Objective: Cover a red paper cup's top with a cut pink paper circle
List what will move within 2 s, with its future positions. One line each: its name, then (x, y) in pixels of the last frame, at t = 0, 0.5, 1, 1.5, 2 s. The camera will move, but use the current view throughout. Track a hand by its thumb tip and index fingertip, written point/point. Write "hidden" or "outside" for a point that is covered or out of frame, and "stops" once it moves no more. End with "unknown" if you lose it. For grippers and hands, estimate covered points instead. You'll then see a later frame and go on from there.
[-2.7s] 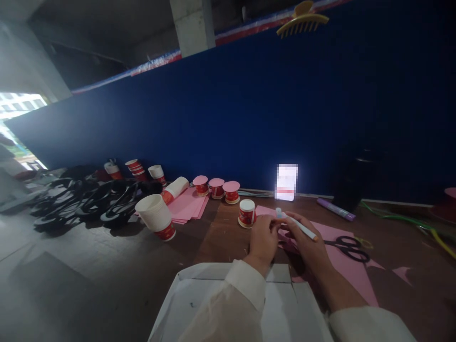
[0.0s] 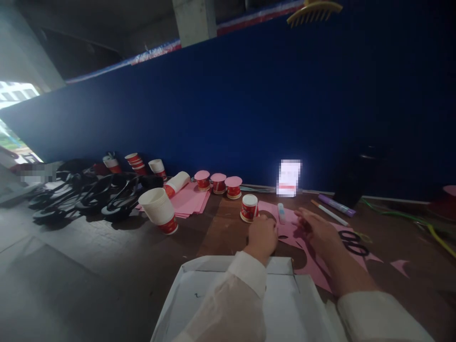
small white glue stick: (281, 212) (280, 208) (312, 209) (315, 223) (332, 223)
pink paper sheet with cutouts: (306, 242) (306, 242) (313, 248) (315, 251) (322, 253)
black scissors: (351, 241) (351, 241) (351, 241) (351, 241) (331, 237)
left hand: (275, 225)/(276, 226) (285, 233)/(275, 227) (284, 234)/(275, 227) (276, 232)/(273, 231) (278, 241)/(280, 241)
right hand: (300, 211)/(301, 211) (278, 212)/(283, 216) (306, 206)/(313, 211) (310, 221)/(312, 223) (330, 220)/(335, 225)

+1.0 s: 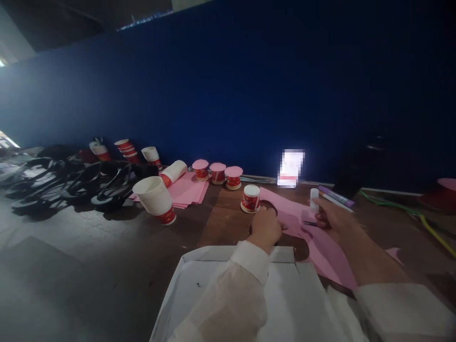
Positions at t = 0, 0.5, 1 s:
small white glue stick: (314, 199) (317, 213) (333, 213)
pink paper sheet with cutouts: (313, 237) (317, 240) (322, 242)
black scissors: (315, 224) (315, 224) (331, 226)
left hand: (285, 224)/(275, 217) (276, 222)/(273, 221) (279, 231)/(280, 230)
right hand: (308, 197)/(315, 202) (311, 211)/(313, 213) (330, 211)/(335, 215)

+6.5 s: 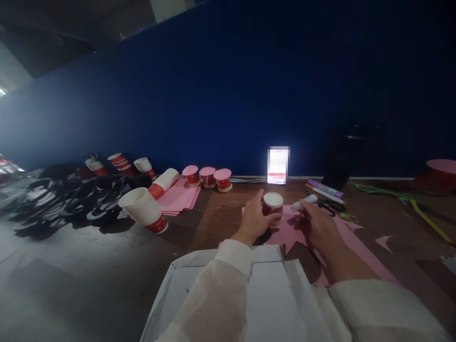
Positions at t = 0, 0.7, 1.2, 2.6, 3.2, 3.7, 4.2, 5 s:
white marker with orange end: (327, 195) (327, 195) (327, 195) (327, 195) (327, 195) (324, 195) (337, 170) (313, 209)
orange marker cap: (310, 187) (310, 187) (310, 187) (310, 187) (310, 187) (309, 188) (324, 148) (288, 215)
left hand: (280, 213)/(262, 189) (272, 217)/(263, 207) (263, 219)/(260, 207) (262, 217)/(261, 210) (258, 218)/(261, 213) (260, 218)/(261, 214) (256, 209)/(259, 202) (290, 214)/(293, 218)

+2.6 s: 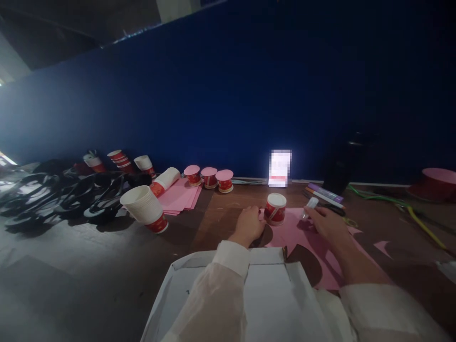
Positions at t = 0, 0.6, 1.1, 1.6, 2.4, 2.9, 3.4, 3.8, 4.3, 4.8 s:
white marker with orange end: (326, 198) (326, 198) (324, 199) (339, 174) (315, 212) (311, 213) (328, 207) (325, 211) stops
small white glue stick: (310, 207) (298, 206) stops
orange marker cap: (309, 189) (309, 189) (309, 192) (328, 153) (291, 218) hidden hidden hidden (244, 209) (244, 209)
left hand: (263, 219)/(262, 212) (259, 220)/(261, 215) (260, 220)/(261, 216) (257, 211)/(260, 204) (293, 216)/(294, 221) (297, 242)/(295, 235) (260, 200)/(259, 207) (246, 204)/(241, 199) (285, 201)/(275, 183) (289, 213)/(279, 191)

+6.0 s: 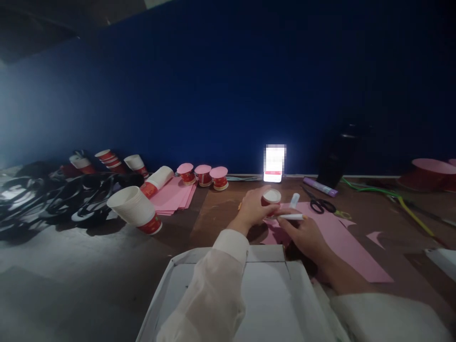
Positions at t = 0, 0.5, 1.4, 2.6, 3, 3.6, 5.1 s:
white marker with orange end: (291, 218) (282, 221) (295, 216) (299, 195) (293, 188) (290, 186) (266, 181)
right hand: (279, 216)/(273, 214) (270, 220)/(267, 220) (285, 216)/(283, 219) (288, 200)/(291, 209) (285, 194)/(288, 203) (281, 190)/(283, 200) (262, 191)/(265, 193)

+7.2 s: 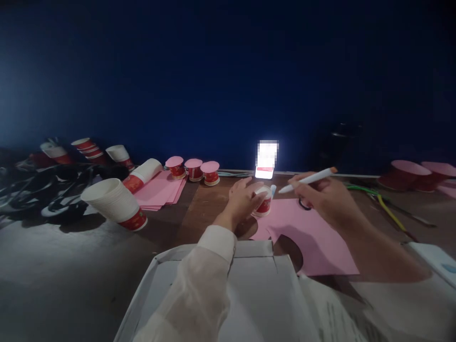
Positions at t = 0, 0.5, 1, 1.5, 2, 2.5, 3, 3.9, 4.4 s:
short red paper cup with white top: (263, 200) (263, 198) (264, 197) (264, 197) (264, 200) (262, 200) (255, 188) (227, 181) (258, 193)
white marker with orange end: (309, 180) (266, 222) (264, 220) (266, 222) (309, 214) (299, 209) stops
left hand: (264, 192)/(261, 184) (266, 192)/(263, 184) (267, 192)/(265, 184) (267, 192)/(266, 184) (267, 192)/(266, 185) (267, 193)/(266, 185) (256, 186)/(247, 171) (235, 182)/(224, 171) (267, 195)/(257, 180)
right hand: (291, 182)/(287, 182) (257, 219)/(251, 215) (253, 217)/(252, 216) (258, 219)/(256, 218) (288, 207)/(283, 203) (288, 203)/(284, 197) stops

